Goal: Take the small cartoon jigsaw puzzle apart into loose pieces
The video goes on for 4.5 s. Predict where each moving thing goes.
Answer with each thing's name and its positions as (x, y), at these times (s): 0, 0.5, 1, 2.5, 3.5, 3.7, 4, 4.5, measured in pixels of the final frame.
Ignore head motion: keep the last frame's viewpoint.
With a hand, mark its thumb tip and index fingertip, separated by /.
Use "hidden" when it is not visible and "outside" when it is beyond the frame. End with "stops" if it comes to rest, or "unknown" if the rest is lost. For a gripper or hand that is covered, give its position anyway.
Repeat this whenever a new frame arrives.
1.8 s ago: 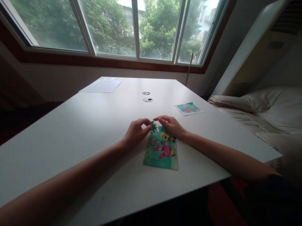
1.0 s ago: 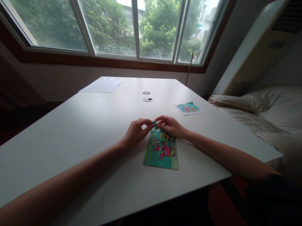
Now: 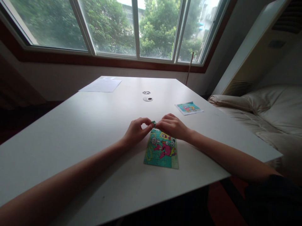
left hand: (153, 125)/(152, 127) (152, 125)/(151, 128) (154, 124)/(154, 125) (155, 132)/(155, 132) stops
right hand: (158, 128)/(157, 128) (158, 129)/(158, 130) (159, 127)/(159, 125) (162, 124)/(164, 123) (160, 134)/(163, 128) (159, 134)/(163, 132) stops

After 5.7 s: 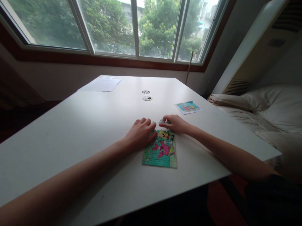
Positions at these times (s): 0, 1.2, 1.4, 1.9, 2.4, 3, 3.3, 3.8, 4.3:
small cartoon jigsaw puzzle: (160, 146) (164, 149) (164, 146) (161, 138) (159, 137) (157, 135) stops
left hand: (156, 133)/(154, 130) (157, 133)/(152, 134) (156, 131)/(152, 134) (153, 123)/(149, 127) (155, 126)/(156, 123) (151, 124)/(154, 121) (151, 126)/(154, 121) (149, 126)/(154, 122) (147, 124)/(151, 122)
right hand: (159, 125)/(164, 125) (163, 119)/(163, 119) (160, 121)/(160, 122) (160, 125)/(160, 125) (159, 124)/(158, 122) (161, 125)/(156, 120) (160, 126)/(155, 121) (159, 123)/(158, 122) (160, 124)/(158, 121)

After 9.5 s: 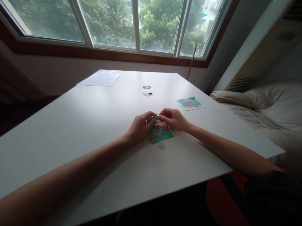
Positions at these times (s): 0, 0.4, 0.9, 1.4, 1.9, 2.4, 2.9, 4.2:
left hand: (156, 119)/(157, 119) (154, 118)/(155, 117) (156, 118)/(154, 116) (155, 118)/(154, 114) (155, 118)/(155, 116) (149, 119)/(155, 120) (158, 127)/(157, 122) (163, 124)/(160, 119)
right hand: (159, 118)/(160, 119) (161, 115)/(162, 117) (156, 127)/(158, 125) (161, 121)/(160, 120) (159, 120)/(159, 119) (160, 132)/(158, 118) (159, 129)/(156, 119) (161, 110)/(159, 111)

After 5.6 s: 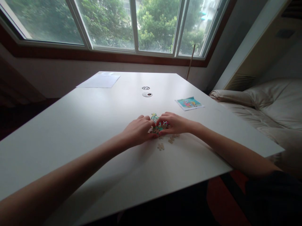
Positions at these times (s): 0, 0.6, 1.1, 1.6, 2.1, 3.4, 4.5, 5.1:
small cartoon jigsaw puzzle: (159, 126) (158, 126) (158, 125) (157, 125) (157, 125) (158, 127) (151, 128) (114, 125)
left hand: (157, 136)/(155, 129) (157, 134)/(155, 129) (156, 125)/(154, 129) (155, 120)/(156, 125) (156, 123)/(158, 123) (156, 122)/(156, 122) (153, 139)/(143, 116) (113, 131)/(108, 118)
right hand: (160, 134)/(158, 127) (160, 133)/(158, 127) (159, 129)/(162, 129) (159, 120)/(161, 123) (160, 121)/(158, 120) (160, 122)/(158, 122) (158, 142)/(146, 116) (116, 134)/(111, 119)

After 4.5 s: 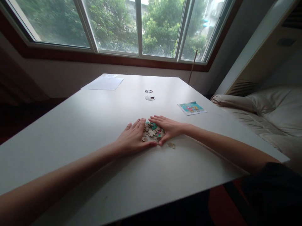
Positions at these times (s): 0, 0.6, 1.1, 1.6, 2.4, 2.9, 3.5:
small cartoon jigsaw puzzle: (153, 132) (117, 127) (118, 125) (117, 126) (103, 128) stops
cartoon reference picture card: (192, 109) (192, 109) (192, 109) (192, 109) (192, 109) (187, 107) (126, 103)
left hand: (155, 143)/(145, 120) (116, 133)/(111, 120) (109, 125)/(105, 118) (112, 135)/(108, 115) (103, 118)/(100, 111) (99, 121)/(99, 115) (94, 117)/(98, 116)
right hand: (160, 146)/(149, 120) (118, 136)/(114, 122) (141, 148)/(129, 122) (139, 145)/(138, 116) (95, 143)/(94, 119) (185, 105)/(184, 103) (137, 110)/(139, 107)

